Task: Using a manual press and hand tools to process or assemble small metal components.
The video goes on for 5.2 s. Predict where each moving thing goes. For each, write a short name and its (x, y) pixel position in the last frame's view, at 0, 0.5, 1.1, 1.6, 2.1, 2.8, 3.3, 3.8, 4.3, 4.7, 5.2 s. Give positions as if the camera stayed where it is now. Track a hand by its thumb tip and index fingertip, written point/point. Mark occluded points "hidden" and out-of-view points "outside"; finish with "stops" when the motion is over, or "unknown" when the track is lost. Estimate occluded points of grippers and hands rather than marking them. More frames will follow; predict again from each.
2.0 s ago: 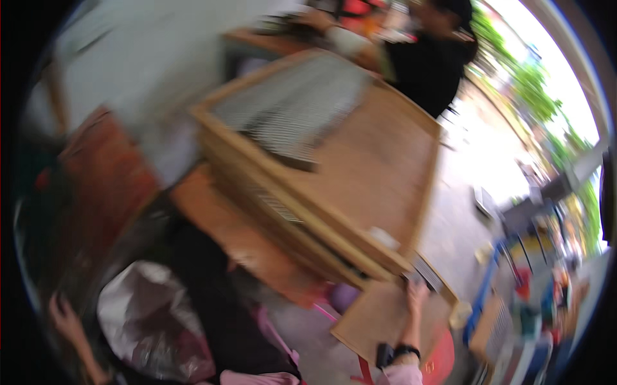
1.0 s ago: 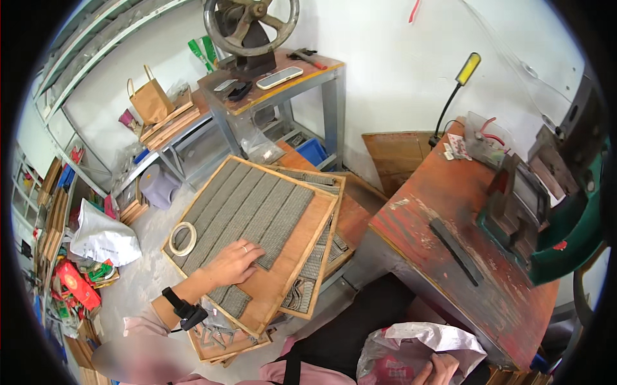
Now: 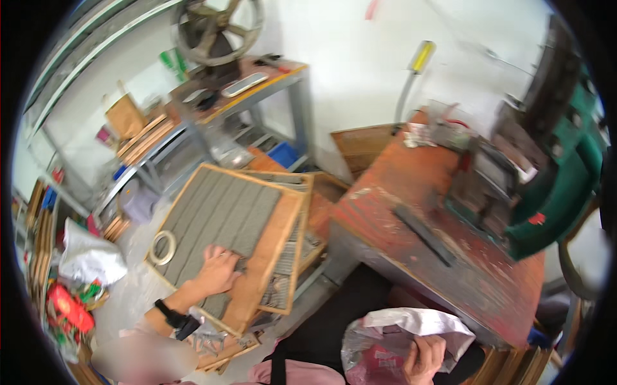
flat dark bar: (424, 235) (424, 235) (424, 235) (424, 235) (424, 235) (481, 174) (478, 172) (479, 173) (480, 171) (476, 163) (476, 165)
stack of small gray metal strips: (237, 263) (415, 268) (468, 274) (495, 180) (494, 166) (501, 165) stops
left hand: (239, 276)/(239, 259) (404, 284)/(415, 255) (448, 280)/(473, 248) (479, 186)/(475, 123) (427, 195)/(431, 165) (475, 169)/(462, 153) (480, 170)/(474, 152) (480, 172)/(473, 153) (482, 175)/(470, 150) (490, 171)/(478, 165) (489, 171)/(475, 172)
right hand: (416, 341)/(421, 337) (442, 311)/(466, 288) (460, 287)/(479, 260) (489, 197)/(522, 174) (496, 177)/(522, 164) (510, 272)/(531, 255) (541, 288)/(558, 272) unknown

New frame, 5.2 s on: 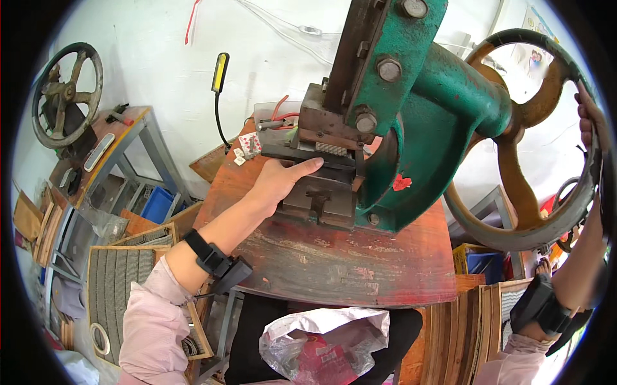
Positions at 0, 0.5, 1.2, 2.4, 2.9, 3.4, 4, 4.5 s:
flat dark bar: (307, 159) (306, 158) (307, 158) (269, 240) (261, 241) stops
stack of small gray metal strips: (331, 150) (331, 150) (331, 150) (331, 150) (329, 153) (283, 177) (304, 331) (315, 338)
left hand: (319, 162)/(312, 164) (320, 160)/(314, 164) (321, 161)/(311, 158) (265, 240)/(262, 216) (327, 162)/(324, 141) (292, 190)/(277, 168) (309, 332)/(299, 324) (324, 337)/(315, 332)
right hand: (583, 96)/(585, 121) (572, 171)/(568, 179) (570, 177)/(566, 194) (571, 102)/(585, 111) unknown

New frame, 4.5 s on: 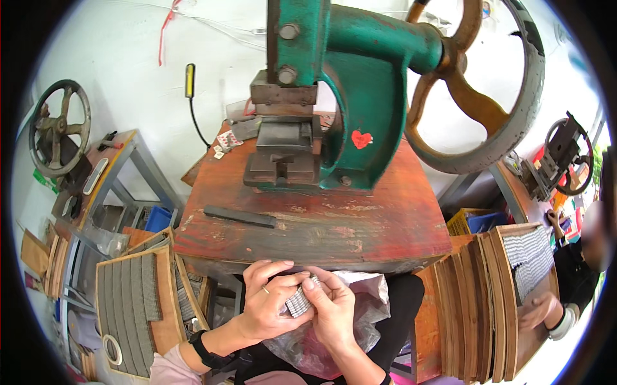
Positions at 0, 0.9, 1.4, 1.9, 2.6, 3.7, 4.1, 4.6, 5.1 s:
stack of small gray metal strips: (300, 299) (309, 239) (293, 239) (293, 239) (293, 239) (301, 245) stops
cylindrical steel rod: (246, 118) (246, 118) (246, 118) (241, 120) (329, 259) (336, 228) (325, 228) (334, 240) (354, 242)
left hand: (312, 300)/(297, 291) (307, 258)/(311, 241) (255, 172)/(249, 157) (231, 116)/(233, 128) (300, 282)/(290, 268) (306, 259)/(298, 226) stops
right hand: (314, 277)/(307, 268) (313, 238)/(316, 215) (334, 223)/(334, 215) (346, 218)/(338, 220) (329, 261)/(328, 247) (311, 231)/(318, 216) (306, 235)/(310, 218) (312, 242)/(315, 226) (315, 244)/(319, 231)

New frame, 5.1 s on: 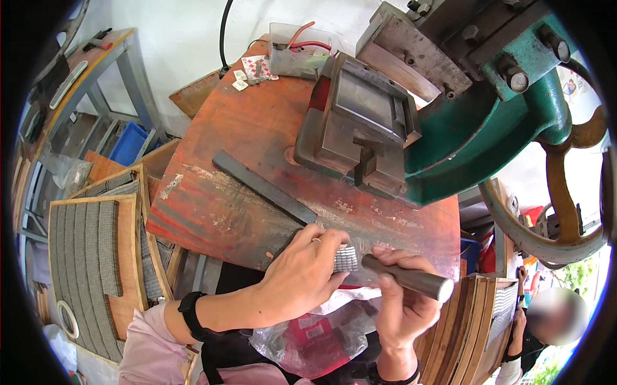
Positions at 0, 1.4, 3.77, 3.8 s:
stack of small gray metal strips: (344, 259) (339, 260) outside outside
cylindrical steel rod: (407, 276) (346, 236) hidden hidden
left hand: (342, 276)/(341, 239) (347, 262)/(340, 205) (164, 251)/(143, 230) (165, 254)/(144, 233)
right hand: (365, 269)/(377, 256) (360, 245)/(369, 225) outside outside

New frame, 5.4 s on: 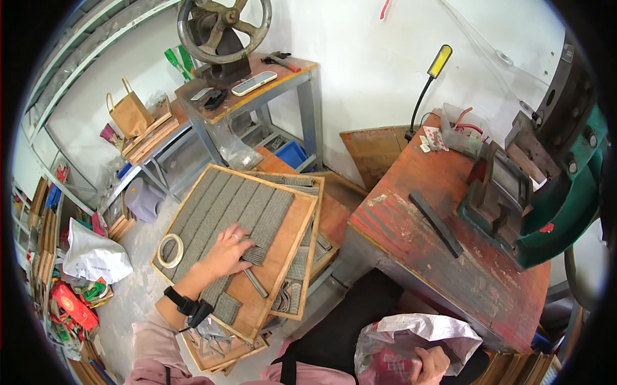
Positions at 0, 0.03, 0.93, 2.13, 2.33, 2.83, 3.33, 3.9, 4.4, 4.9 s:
flat dark bar: (436, 223) (436, 223) (436, 223) (436, 223) (432, 229) (495, 176) (492, 181) (495, 183) (494, 184) (488, 174)
stack of small gray metal strips: (253, 255) (253, 255) (479, 282) (506, 175) (508, 175) (518, 174) stops
left hand: (248, 265)/(252, 246) (248, 266)/(252, 247) (459, 286)/(468, 266) (443, 195)/(443, 170) (421, 227)/(435, 210) (491, 178)/(478, 152) (496, 180)/(488, 160) (499, 183)/(489, 161) (501, 186)/(491, 165) (506, 184)/(488, 176)
right hand: (418, 357)/(421, 351) (417, 356)/(421, 350) (467, 297)/(497, 267) (509, 184)/(532, 172) (511, 184)/(536, 172) (532, 251)/(552, 229) unknown

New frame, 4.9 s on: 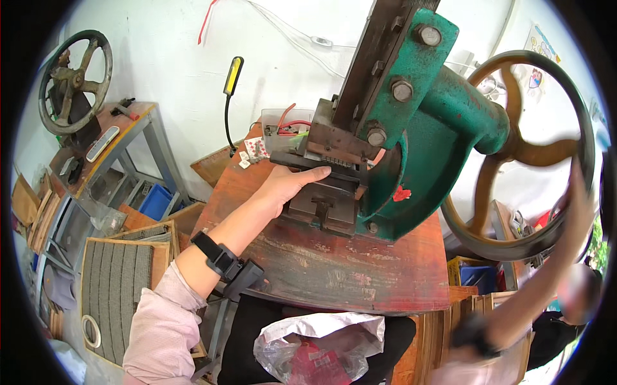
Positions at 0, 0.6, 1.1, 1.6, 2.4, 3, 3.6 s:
large yellow-spoked press handwheel: (516, 152) (518, 155) (517, 155) (516, 154) (514, 149) (515, 153) (536, 163)
flat dark bar: (314, 167) (314, 169) (315, 169) (312, 170) (328, 168) (268, 245) (268, 245)
stack of small gray metal strips: (335, 161) (335, 161) (335, 161) (335, 161) (335, 161) (336, 162) (301, 171)
left hand: (329, 173)/(316, 168) (327, 168)/(322, 168) (328, 169)/(321, 171) (327, 172)/(319, 169) (313, 171)/(288, 140) (323, 176)/(315, 147) (307, 186)/(290, 164)
right hand: (576, 150)/(567, 178) (559, 217)/(554, 210) unknown

